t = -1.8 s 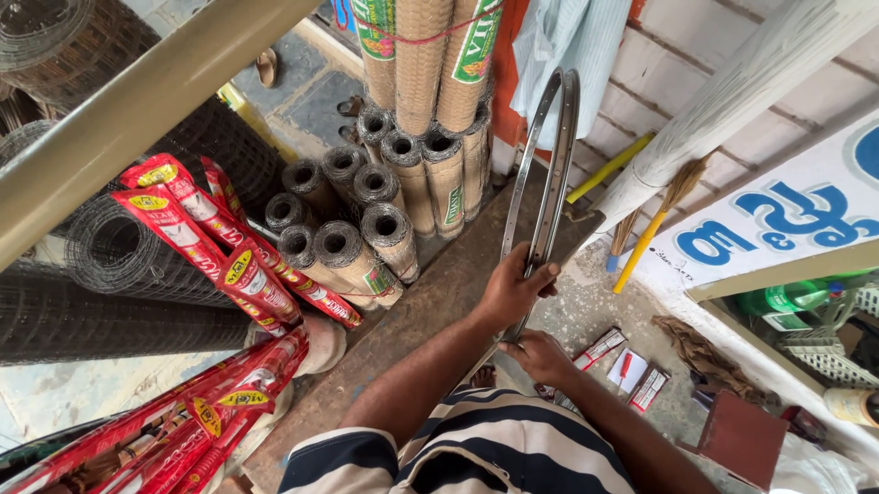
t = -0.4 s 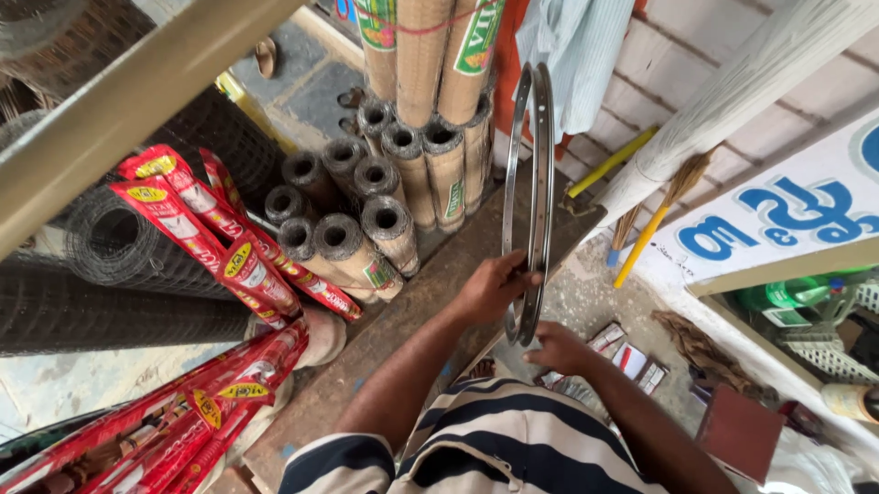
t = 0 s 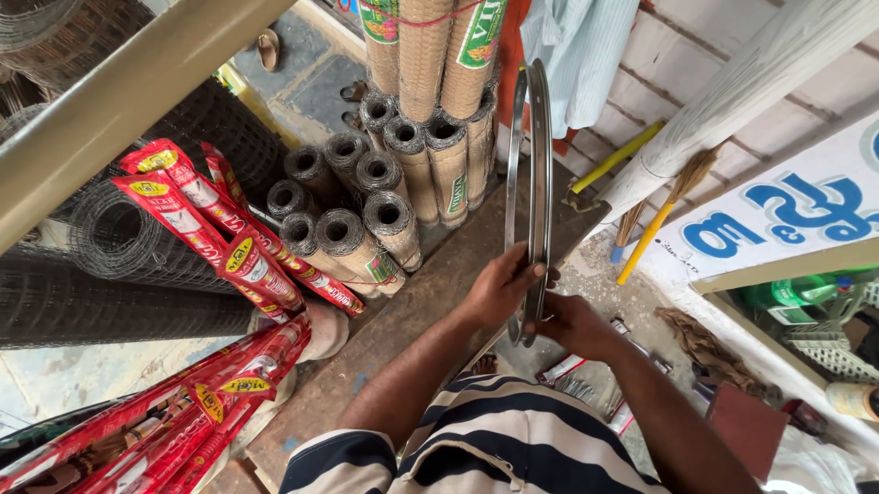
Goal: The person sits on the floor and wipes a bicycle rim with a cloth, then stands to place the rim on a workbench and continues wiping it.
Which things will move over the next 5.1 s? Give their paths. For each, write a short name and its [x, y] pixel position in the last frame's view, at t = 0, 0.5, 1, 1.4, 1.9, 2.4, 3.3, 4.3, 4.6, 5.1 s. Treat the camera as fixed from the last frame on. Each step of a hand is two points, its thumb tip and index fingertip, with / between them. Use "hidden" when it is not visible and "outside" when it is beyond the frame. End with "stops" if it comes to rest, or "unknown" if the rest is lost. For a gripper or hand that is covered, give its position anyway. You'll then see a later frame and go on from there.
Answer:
silver metal bicycle rim: [529, 202] [535, 205] [543, 196] [543, 192] [537, 189] [540, 192] [535, 187] stops
left hand: [541, 266]/[543, 264] [543, 267]/[544, 246] [543, 256]/[543, 232] [541, 253]/[541, 230] [540, 253]/[545, 231] [542, 258]/[546, 235] [534, 254]/[540, 235] [531, 253]/[538, 235] [530, 257]/[536, 238] [528, 269]/[525, 240]
right hand: [531, 327]/[531, 319] [533, 319]/[534, 311] [524, 324]/[524, 325] [509, 331]/[516, 331] [517, 332]/[523, 330] [532, 305]/[533, 305] [534, 306]/[531, 295] [518, 325]/[523, 326] [516, 329]/[518, 323] [519, 316]/[521, 305]

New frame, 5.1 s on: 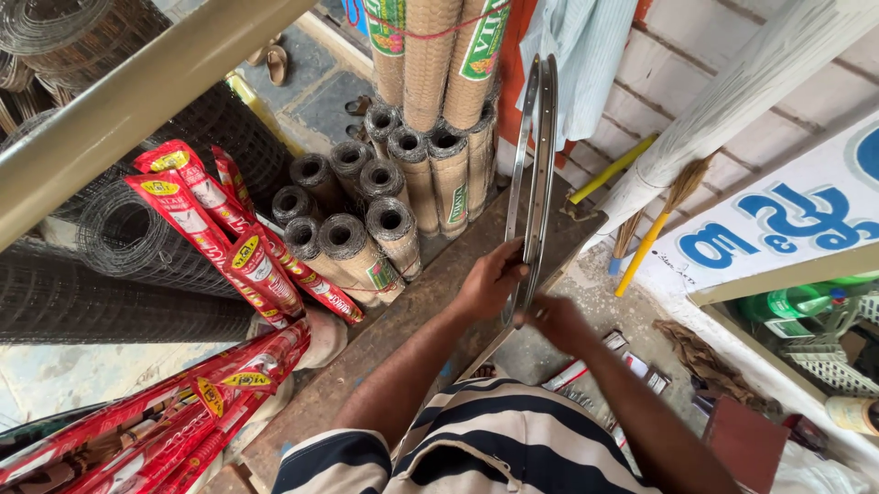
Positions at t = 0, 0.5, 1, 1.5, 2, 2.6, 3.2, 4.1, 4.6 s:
silver metal bicycle rim: [530, 191] [531, 202] [572, 231] [517, 310] [504, 315] [508, 321] [514, 305] [571, 237] [559, 230]
left hand: [525, 270]/[523, 242] [531, 281]/[530, 250] [489, 281]/[486, 270] [446, 251]/[428, 237] [438, 247]/[425, 253] [439, 252]/[424, 257] [445, 245]/[432, 250] [569, 348]/[562, 335] [597, 226]/[587, 231]
right hand: [517, 318]/[519, 308] [559, 280]/[548, 278] [629, 247]/[646, 220] [607, 367]/[600, 368] [594, 365]/[592, 384] [594, 356]/[603, 378] [599, 334]/[604, 352] [691, 211]/[666, 206] [515, 374]/[513, 359]

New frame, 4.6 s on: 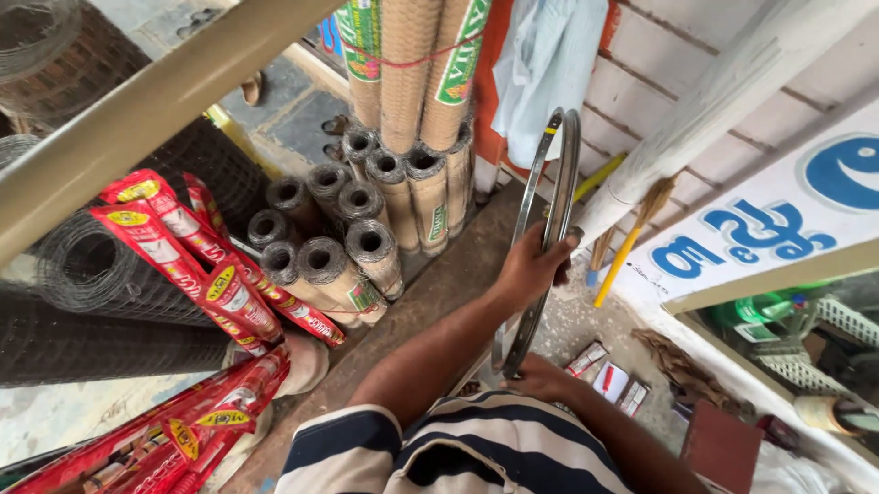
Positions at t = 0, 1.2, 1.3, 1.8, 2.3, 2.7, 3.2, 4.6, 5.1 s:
silver metal bicycle rim: [538, 243] [538, 226] [537, 231] [532, 231] [532, 233] [525, 224] [525, 222] [538, 240] [536, 236]
left hand: [575, 239]/[566, 243] [569, 265]/[555, 267] [568, 270]/[554, 270] [562, 267]/[549, 267] [560, 273]/[548, 271] [554, 266]/[541, 267] [550, 266]/[539, 266] [571, 270]/[559, 256] [547, 316]/[535, 306]
right hand: [501, 386]/[499, 371] [517, 352]/[519, 356] [535, 336]/[532, 334] [524, 344]/[527, 344] [523, 338]/[524, 338] [507, 356]/[515, 361] [502, 358]/[508, 356] [506, 387]/[505, 373] [543, 355]/[537, 340]

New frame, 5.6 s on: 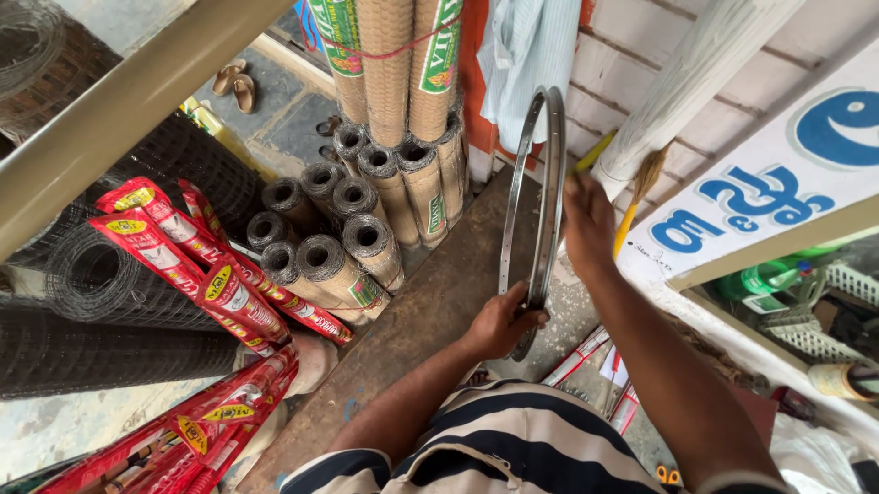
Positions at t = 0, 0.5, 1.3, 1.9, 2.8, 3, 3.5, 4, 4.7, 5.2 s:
silver metal bicycle rim: [532, 222] [543, 262] [495, 318] [495, 316] [495, 307] [495, 312] [528, 295] [519, 227] [504, 217] [496, 211]
left hand: [545, 318]/[533, 307] [460, 292]/[454, 282] [418, 254]/[407, 263] [417, 256]/[405, 267] [419, 247]/[414, 256] [419, 249]/[413, 252] [508, 355]/[521, 353] [534, 265]/[532, 272] [532, 251]/[525, 254] [526, 246]/[518, 248]
right hand: [565, 182]/[568, 181] [628, 269]/[635, 252] [586, 354]/[589, 369] [581, 352]/[586, 370] [578, 335]/[581, 355] [578, 336]/[581, 358] [627, 294]/[625, 296] [530, 300]/[526, 302] [496, 355]/[499, 345] [504, 351]/[509, 338]

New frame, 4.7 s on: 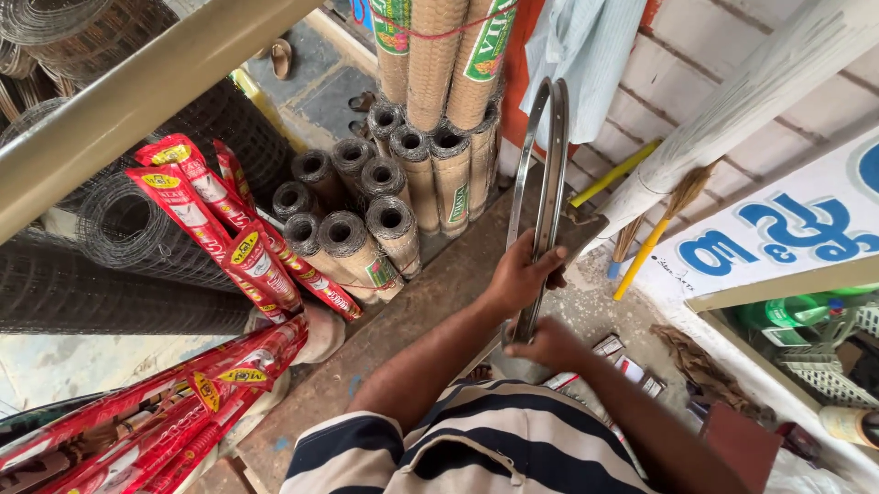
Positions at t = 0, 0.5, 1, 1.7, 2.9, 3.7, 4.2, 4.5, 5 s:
silver metal bicycle rim: [537, 213] [530, 206] [534, 213] [539, 206] [529, 209] [520, 316] [499, 313] stops
left hand: [564, 250]/[555, 252] [558, 244]/[549, 245] [559, 251]/[551, 244] [563, 249]/[555, 240] [538, 264]/[539, 271] [452, 263]/[438, 245] [442, 237]/[429, 237] stops
right hand: [510, 348]/[514, 339] [519, 345]/[525, 334] [520, 342]/[528, 332] [501, 347]/[506, 337] [582, 223]/[574, 223] [622, 372]/[607, 375] [584, 367]/[586, 382] [581, 372]/[577, 388] [576, 357]/[583, 376]

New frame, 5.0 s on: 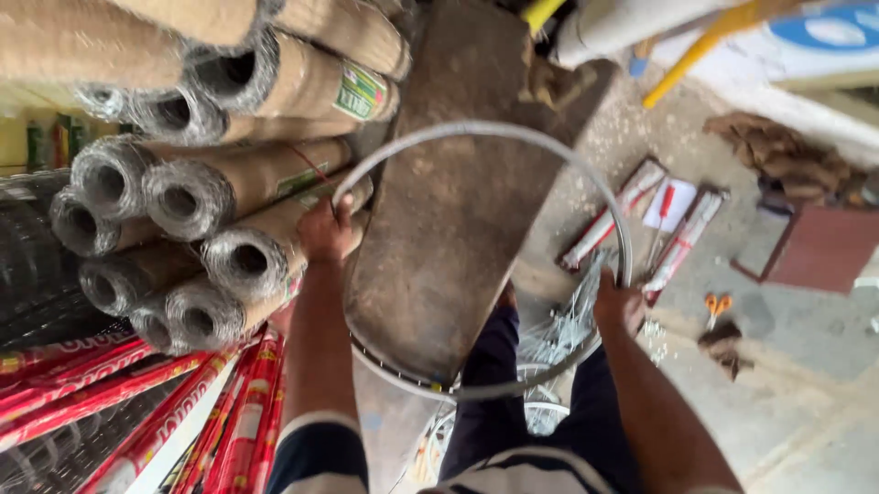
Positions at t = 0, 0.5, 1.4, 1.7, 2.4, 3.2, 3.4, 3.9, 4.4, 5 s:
silver metal bicycle rim: [479, 259] [513, 281] [483, 366] [461, 384] [447, 380] [432, 378] [425, 363] [415, 362] [436, 381] [517, 417]
left hand: [348, 195]/[335, 197] [500, 369]/[506, 342] outside outside outside outside outside outside/[477, 493] outside [321, 437]/[290, 396]
right hand: [602, 265]/[615, 281] [687, 292]/[677, 294] [508, 443]/[526, 418] [507, 464]/[513, 433] [503, 455]/[518, 433] [511, 452]/[515, 422] [497, 449]/[515, 426] [492, 443]/[514, 420] [477, 464]/[499, 437] [715, 292]/outside

